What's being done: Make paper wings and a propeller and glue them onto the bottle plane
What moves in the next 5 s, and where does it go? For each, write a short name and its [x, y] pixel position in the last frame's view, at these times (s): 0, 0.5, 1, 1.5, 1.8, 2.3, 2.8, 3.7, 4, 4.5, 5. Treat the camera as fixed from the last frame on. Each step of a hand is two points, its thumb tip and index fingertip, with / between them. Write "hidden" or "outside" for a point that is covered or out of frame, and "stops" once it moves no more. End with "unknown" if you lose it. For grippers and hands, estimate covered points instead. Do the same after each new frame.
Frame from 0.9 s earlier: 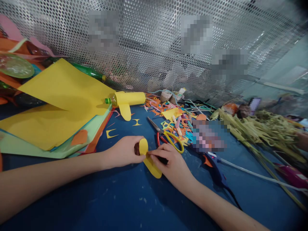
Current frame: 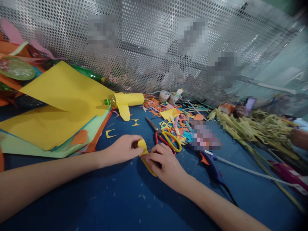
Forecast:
yellow paper tail wing with fin: [146, 158] [148, 159] [150, 148] [152, 152] [153, 151] [153, 153] [153, 154] [151, 158] stops
left hand: [142, 148]/[143, 150] [146, 152]/[147, 153] [148, 148]/[150, 147] [145, 149]/[150, 151] [146, 148]/[150, 149] [147, 151]/[151, 151] [146, 154]/[151, 156] [151, 154]/[150, 153] stops
right hand: [149, 159]/[141, 158] [153, 153]/[151, 150] [157, 149]/[157, 148] [159, 152]/[156, 151] [157, 153]/[157, 150] [157, 154]/[156, 151] [155, 152]/[156, 151] [153, 154]/[153, 154] stops

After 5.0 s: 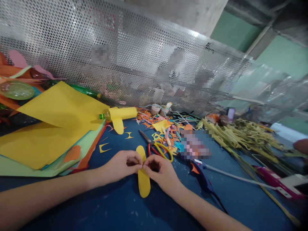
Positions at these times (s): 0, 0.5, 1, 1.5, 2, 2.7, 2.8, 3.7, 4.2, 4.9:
yellow paper tail wing with fin: [143, 172] [143, 170] [144, 165] [144, 157] [147, 165] [145, 164] [145, 161] [143, 167] [143, 166] [141, 173]
left hand: [141, 167]/[142, 166] [143, 166]/[142, 160] [140, 164]/[145, 160] [140, 156]/[142, 158] [142, 161]/[145, 158] [142, 158]/[143, 158] [140, 156]/[142, 158] [143, 164]/[143, 162] [142, 164]/[143, 162] [129, 134]/[132, 135]
right hand: [143, 166]/[144, 167] [144, 165]/[148, 161] [151, 157]/[149, 158] [149, 161]/[147, 157] [150, 163]/[146, 158] [157, 155]/[145, 157] [154, 161]/[144, 157] [145, 166]/[146, 164] [145, 164]/[145, 163] [145, 168]/[144, 168]

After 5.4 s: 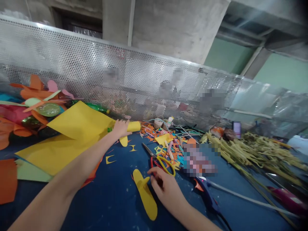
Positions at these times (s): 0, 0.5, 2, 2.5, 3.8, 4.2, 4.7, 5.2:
yellow paper-wrapped bottle plane: [127, 128] [127, 128] [127, 155] stops
blue hot glue gun: [203, 191] hidden [179, 155] [168, 158] [158, 153] [164, 152] [198, 154] [193, 170]
left hand: [132, 132]/[130, 121] [133, 136]/[134, 122] [136, 167]/[137, 148] stops
right hand: [152, 178]/[148, 175] [175, 165]/[176, 170] [173, 164]/[173, 165] [164, 163]/[166, 169] [157, 159]/[162, 162] [162, 158]/[168, 165] [190, 154]/[193, 161] [191, 174]/[199, 188]

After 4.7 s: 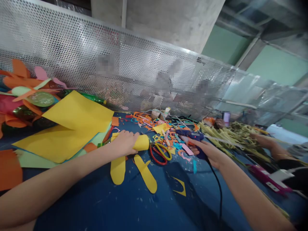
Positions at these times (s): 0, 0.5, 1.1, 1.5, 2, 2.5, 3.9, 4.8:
yellow paper tail wing with fin: [145, 173] [145, 173] [145, 173] [145, 173] [146, 139] [145, 141] stops
blue hot glue gun: [193, 138] [188, 153] [187, 155] stops
left hand: [137, 152]/[137, 138] [138, 151]/[138, 137] [137, 151]/[138, 137] [137, 151]/[137, 138] [137, 152]/[137, 136] [137, 152]/[138, 136] [142, 150]/[145, 129] [148, 137]/[144, 139]
right hand: [186, 139]/[189, 145] [186, 156]/[192, 167] [159, 157]/[157, 158] [148, 165]/[147, 165] [150, 134]/[149, 133] [148, 136]/[147, 134] [154, 140]/[150, 134] [153, 141]/[149, 135]

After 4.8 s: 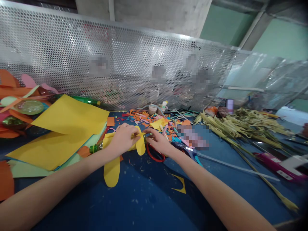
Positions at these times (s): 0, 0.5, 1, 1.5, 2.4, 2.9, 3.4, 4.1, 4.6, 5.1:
yellow paper tail wing with fin: [140, 141] [140, 141] [139, 141] [139, 141] [140, 143] [140, 142] [139, 141] [134, 120] stops
yellow paper-wrapped bottle plane: [122, 142] [121, 143] [119, 145] [119, 146] [119, 147] [119, 146] [118, 146] [119, 129] [121, 127] [121, 126]
left hand: [141, 135]/[138, 137] [141, 143]/[138, 140] [99, 115]/[104, 123] [107, 121]/[114, 130] [106, 123]/[113, 129] [111, 124]/[116, 128] [100, 152]/[118, 126] [108, 133]/[113, 123] [114, 128]/[114, 119] [113, 128]/[111, 122]
right hand: [147, 139]/[143, 133] [142, 137]/[143, 134] [142, 139]/[141, 133] [141, 138]/[140, 136] [140, 140]/[138, 139] [141, 142]/[139, 137] [138, 144]/[141, 130] [147, 137]/[147, 135] [152, 134]/[148, 134] [158, 118]/[158, 116]

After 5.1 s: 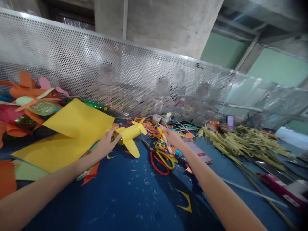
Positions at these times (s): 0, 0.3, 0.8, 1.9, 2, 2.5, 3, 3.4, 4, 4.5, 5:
yellow paper tail wing with fin: [140, 127] [140, 127] [140, 127] [146, 130] [146, 130] [147, 131] [149, 129] stops
yellow paper-wrapped bottle plane: [128, 134] [128, 134] [129, 134] [133, 134] [133, 133] [134, 134] [137, 132] stops
small yellow paper offcut: [161, 132] [166, 123] [161, 133] [168, 127] [168, 127] [156, 138] [164, 135] [160, 138] stops
left hand: [120, 135]/[119, 128] [120, 135]/[119, 129] [120, 135]/[119, 129] [121, 139]/[120, 132] [120, 138]/[119, 132] [121, 141]/[120, 135] [116, 139]/[120, 128] [112, 132]/[116, 131] [101, 142]/[102, 142] [94, 150]/[98, 147] [95, 152]/[100, 146]
right hand: [163, 129]/[163, 127] [173, 120]/[173, 119] [167, 130]/[168, 128] [174, 131]/[172, 128] [175, 131]/[172, 128] [162, 142]/[160, 142] [164, 138]/[165, 135] [164, 142]/[163, 138] [163, 142]/[164, 138] [160, 140]/[161, 136] [159, 141]/[159, 138]

